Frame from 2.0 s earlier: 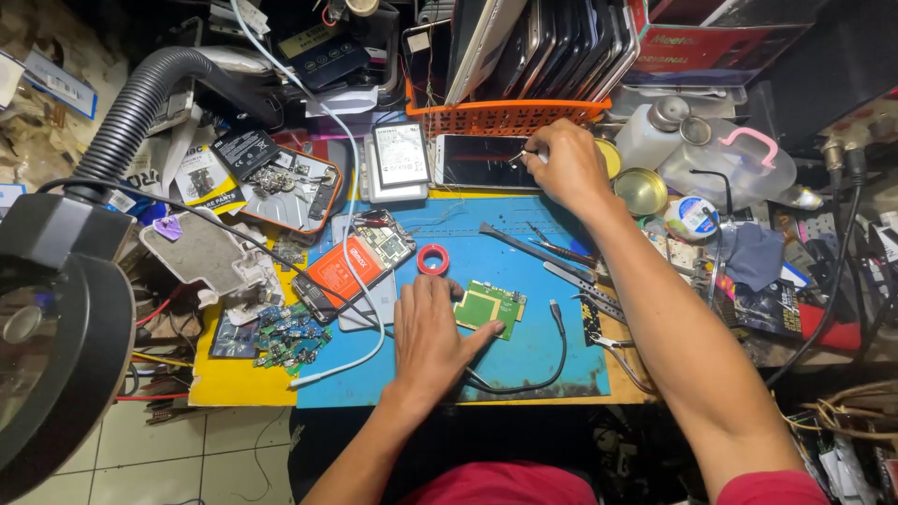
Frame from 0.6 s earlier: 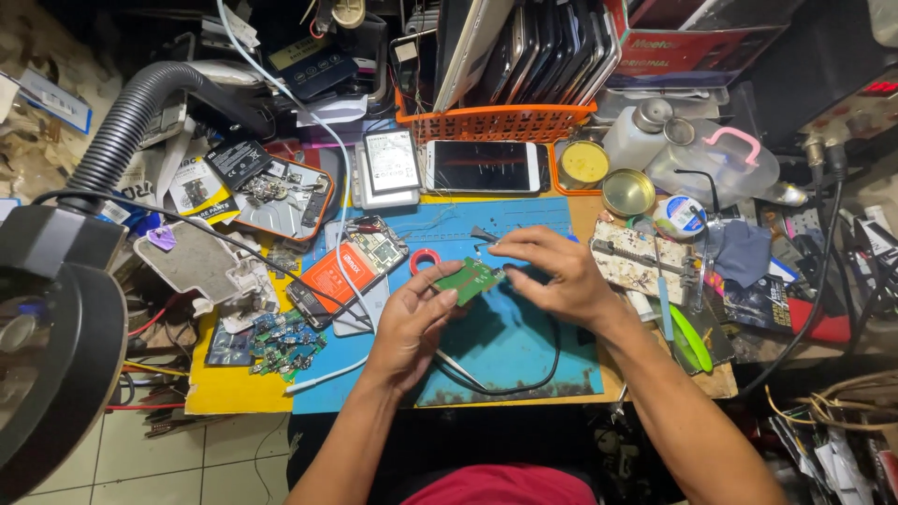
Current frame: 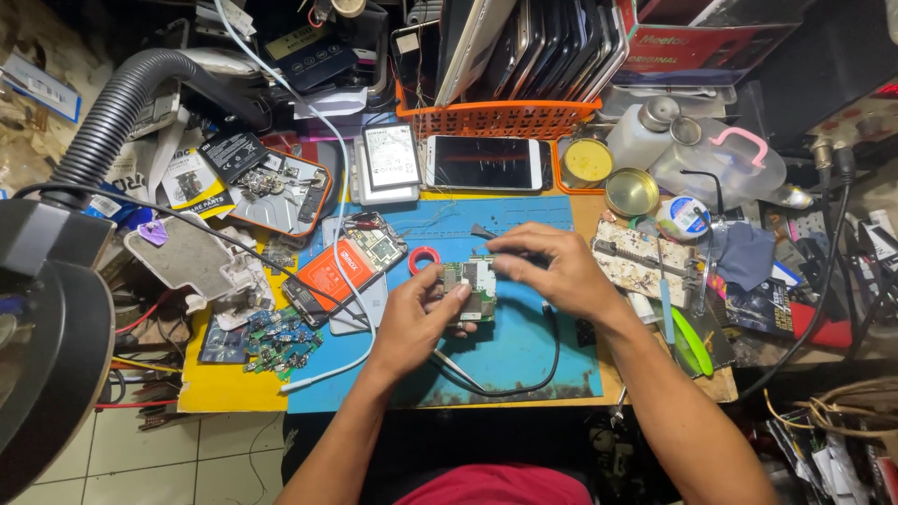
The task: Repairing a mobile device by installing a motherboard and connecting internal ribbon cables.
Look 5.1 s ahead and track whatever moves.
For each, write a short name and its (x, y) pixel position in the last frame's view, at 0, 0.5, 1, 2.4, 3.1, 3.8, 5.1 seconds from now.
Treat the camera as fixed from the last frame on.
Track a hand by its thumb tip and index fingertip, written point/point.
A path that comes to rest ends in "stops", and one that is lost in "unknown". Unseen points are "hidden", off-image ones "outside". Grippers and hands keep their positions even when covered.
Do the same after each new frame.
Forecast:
small camera module with ribbon: hidden (502, 245) (493, 262) (491, 272) (488, 269) hidden (487, 274)
left hand: (471, 289)/(468, 287) (460, 290)/(464, 282) (462, 294)/(470, 279) (465, 291)/(466, 279) (460, 295)/(460, 265) (463, 294)/(463, 254) (467, 298)/(467, 269)
right hand: (496, 261)/(489, 246) (505, 252)/(508, 231) (500, 266)/(494, 249) (498, 278)/(491, 263) (493, 281)/(486, 258) (485, 278)/(492, 278) (492, 269)/(489, 268)

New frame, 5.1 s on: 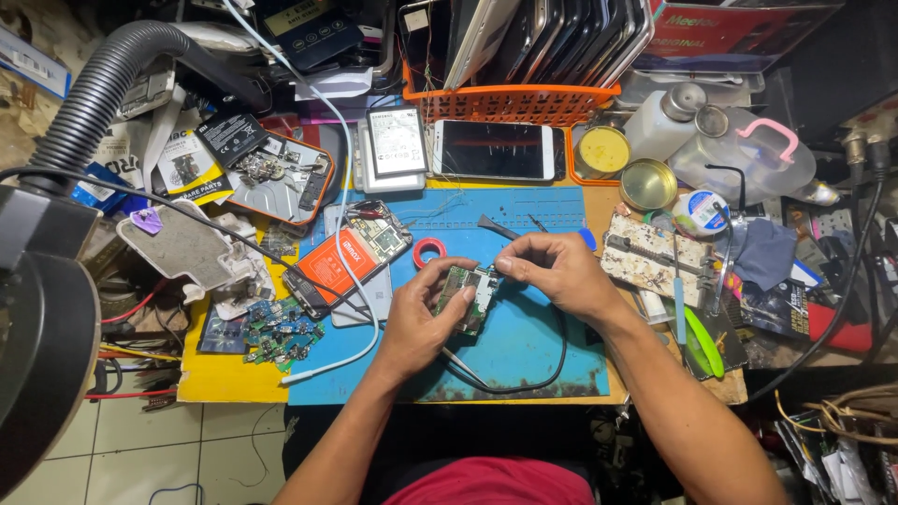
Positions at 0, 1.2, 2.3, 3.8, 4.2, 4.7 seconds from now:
green motherboard: (469, 297) (462, 296) (476, 261) (492, 279) stops
left hand: (473, 294)/(474, 263) (467, 288)/(469, 261) (494, 390)/(468, 362) (466, 345)/(450, 340) (465, 344)/(451, 338) (431, 320)/(422, 279)
right hand: (499, 263)/(496, 262) (492, 282)/(491, 266) (519, 285)/(511, 274) outside outside (637, 5)/(651, 77)

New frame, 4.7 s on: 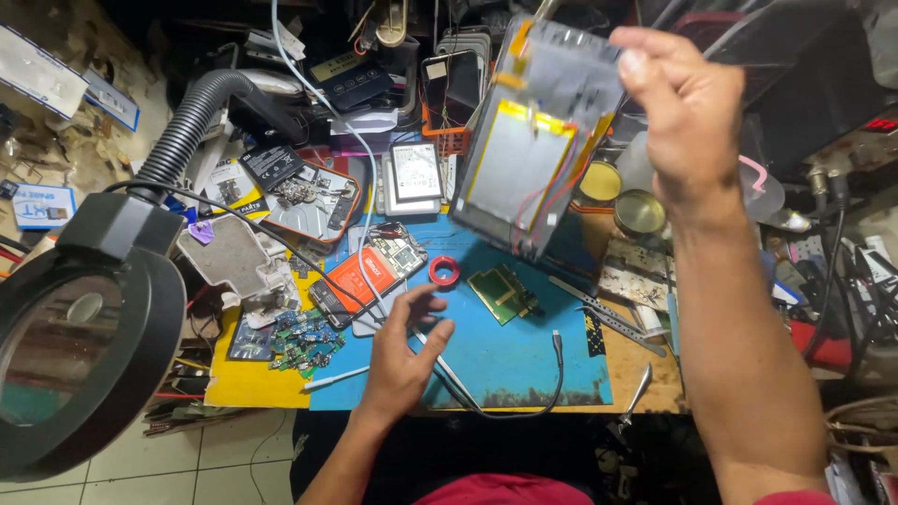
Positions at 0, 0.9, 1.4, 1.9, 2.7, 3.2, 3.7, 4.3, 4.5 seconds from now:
green motherboard: (501, 292) (505, 291) (526, 263) (541, 222) (540, 230) (551, 243) (529, 266) (517, 275) (517, 275)
black tablet chassis: (536, 137) (439, 338) (441, 334) (484, 320) (483, 324) (487, 326) (487, 330) stops
silver battery with yellow edges: (516, 166) (439, 351) (441, 346) (482, 332) (479, 336) (482, 342) (481, 349) stops
left hand: (448, 324)/(438, 288) (433, 317)/(431, 324) (433, 305)/(434, 315) (479, 293)/(479, 297) (478, 302)/(482, 301) (486, 303)/(491, 303) (492, 290)/(493, 295) (478, 279)/(484, 298) (470, 278)/(480, 299)
right hand: (622, 60)/(635, 115) (512, 318)/(530, 286) (550, 274)/(555, 256) (582, 229)/(579, 218) (580, 224)/(581, 214) (567, 220)/(572, 197) (527, 243)/(519, 228) (526, 261)/(521, 234) (542, 274)/(538, 247)

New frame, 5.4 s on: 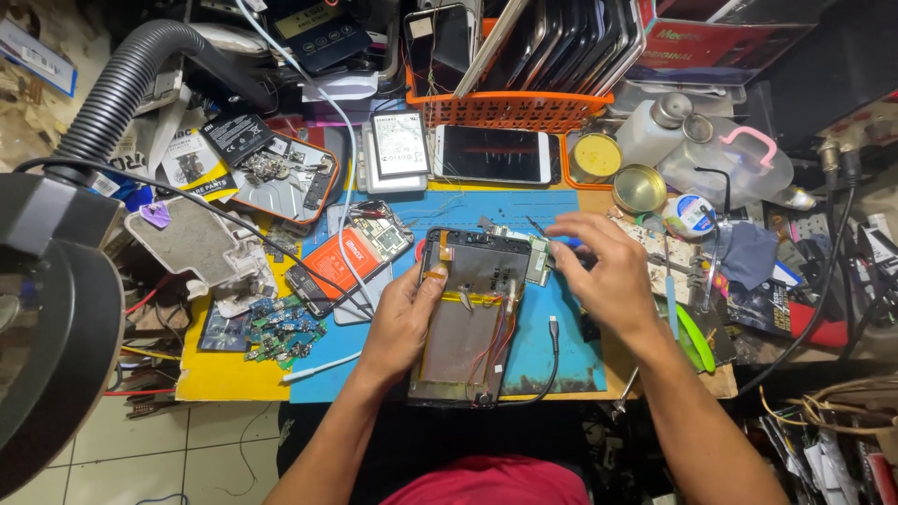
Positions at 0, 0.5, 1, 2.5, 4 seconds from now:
left hand: (443, 264)/(461, 287) (435, 268)/(459, 288) (430, 273)/(453, 288) (427, 271)/(453, 287) (430, 270)/(446, 269)
right hand: (554, 247)/(547, 235) (506, 310)/(523, 284) (523, 301)/(522, 287) (518, 313)/(520, 310) (539, 362)/(560, 340)

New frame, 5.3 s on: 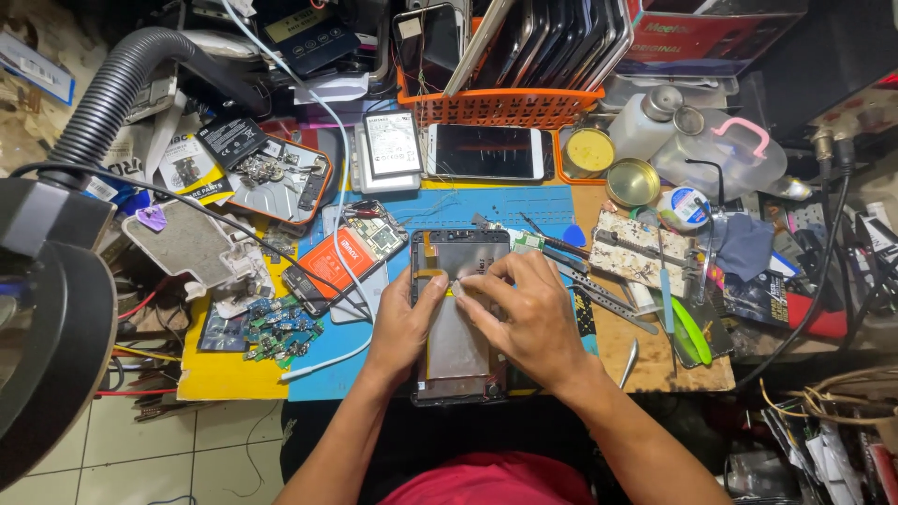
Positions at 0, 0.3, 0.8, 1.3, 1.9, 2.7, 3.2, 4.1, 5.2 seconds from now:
black tablet chassis: (460, 317) (458, 311) (462, 294) (460, 292) (462, 288) (465, 286) (465, 294) (443, 312) (438, 324)
silver battery with yellow edges: (453, 337) (455, 329) (475, 303) (475, 304) (476, 302) (482, 298) (503, 294) (553, 216) (527, 176)
left hand: (446, 267)/(449, 283) (438, 266)/(447, 278) (430, 275)/(451, 278) (429, 283)/(447, 296) (458, 316)/(460, 282) (461, 317)/(468, 283) (454, 301)/(455, 273) (432, 276)/(430, 279) (415, 274)/(420, 273)
right hand: (466, 294)/(467, 285) (482, 294)/(479, 290) (468, 349)/(509, 284) (466, 349)/(504, 284) (475, 355)/(494, 287) (482, 353)/(494, 285) (533, 328)/(517, 293) (574, 239)/(562, 227) (520, 278)/(522, 229)

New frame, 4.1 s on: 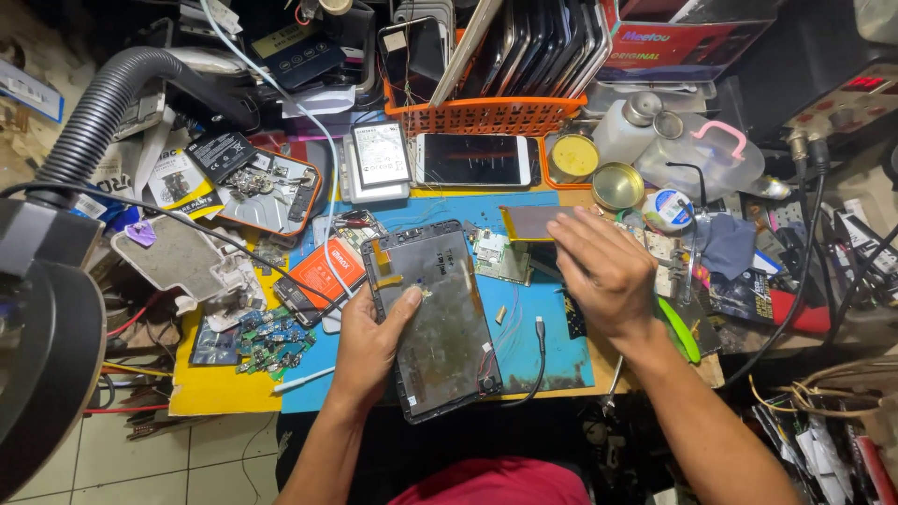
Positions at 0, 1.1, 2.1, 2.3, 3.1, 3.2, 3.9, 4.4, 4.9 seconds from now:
green motherboard: (501, 255) (501, 258) (531, 236) (493, 270) (464, 280) (464, 293) (550, 272) (470, 310) (460, 296)
black tablet chassis: (434, 320) (429, 332) (451, 340) (449, 340) (443, 342) (442, 344) (433, 298) (458, 339) (459, 348)
silver battery with yellow edges: (539, 223) (513, 184) stops
left hand: (421, 284)/(420, 288) (405, 283)/(411, 282) (412, 284)/(431, 282) (414, 283)/(435, 279) (414, 277)/(440, 273) (410, 276)/(442, 272) (420, 295)/(396, 271) (409, 281)/(432, 258) (422, 289)/(455, 266)
right hand: (561, 244)/(549, 233) (510, 284)/(510, 235) (548, 238)/(548, 211) (516, 263)/(511, 236) (480, 309)/(473, 254) (484, 321)/(474, 269) (546, 314)/(590, 262) (493, 334)/(486, 293) (481, 323)/(475, 284)

